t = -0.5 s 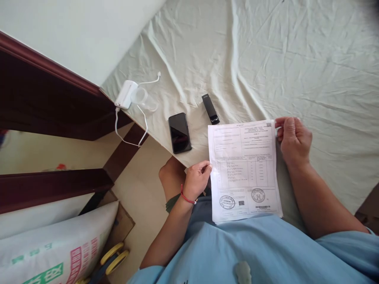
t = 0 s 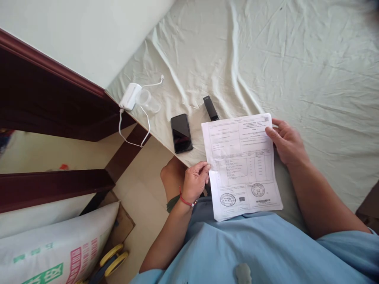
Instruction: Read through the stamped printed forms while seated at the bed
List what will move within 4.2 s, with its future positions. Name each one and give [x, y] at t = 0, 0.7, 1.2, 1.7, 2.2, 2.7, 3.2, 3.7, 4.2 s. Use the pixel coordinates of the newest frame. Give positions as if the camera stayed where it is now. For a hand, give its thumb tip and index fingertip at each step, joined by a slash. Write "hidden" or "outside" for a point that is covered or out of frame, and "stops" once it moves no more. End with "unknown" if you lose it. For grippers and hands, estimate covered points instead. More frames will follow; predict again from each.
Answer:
stack of stamped printed forms: [242, 166] [243, 156] [245, 157] [243, 159] [244, 159] [244, 160] [245, 161] stops
left hand: [210, 165]/[212, 168] [206, 138]/[210, 135] [211, 134]/[216, 139] [210, 136]/[213, 145] [211, 136]/[213, 145] [208, 133]/[213, 144] [208, 130]/[210, 142] [211, 128]/[211, 142] [212, 131]/[212, 138]
right hand: [265, 127]/[262, 121] [265, 129]/[258, 129] [264, 129]/[260, 134] [236, 119]/[223, 110] [213, 120]/[209, 125] [211, 121]/[208, 126] [212, 122]/[207, 124] [207, 122]/[211, 129] [224, 120]/[227, 128]

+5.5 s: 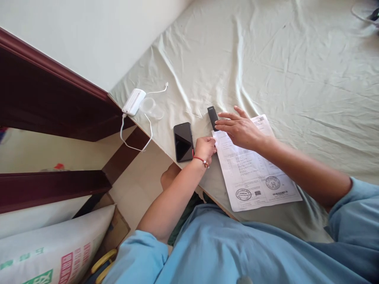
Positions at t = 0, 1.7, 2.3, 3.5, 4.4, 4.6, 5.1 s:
stack of stamped printed forms: [253, 164] [245, 159] stops
left hand: [218, 140]/[218, 141] [183, 147]/[169, 141] [191, 140]/[179, 132] [161, 158]/[164, 152] [180, 154]/[178, 146] stops
right hand: [229, 130]/[212, 133] [265, 144]/[271, 153] [264, 145]/[269, 154] [263, 145]/[273, 156] stops

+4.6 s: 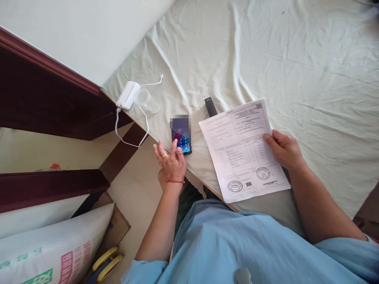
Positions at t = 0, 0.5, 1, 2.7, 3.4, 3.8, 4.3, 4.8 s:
left hand: [178, 148]/[176, 140] [179, 148]/[176, 140] [182, 155]/[174, 145] [216, 155]/[213, 162] stops
right hand: [263, 136]/[272, 146] [264, 136]/[271, 146] [264, 135]/[268, 145] [263, 136]/[266, 138] stops

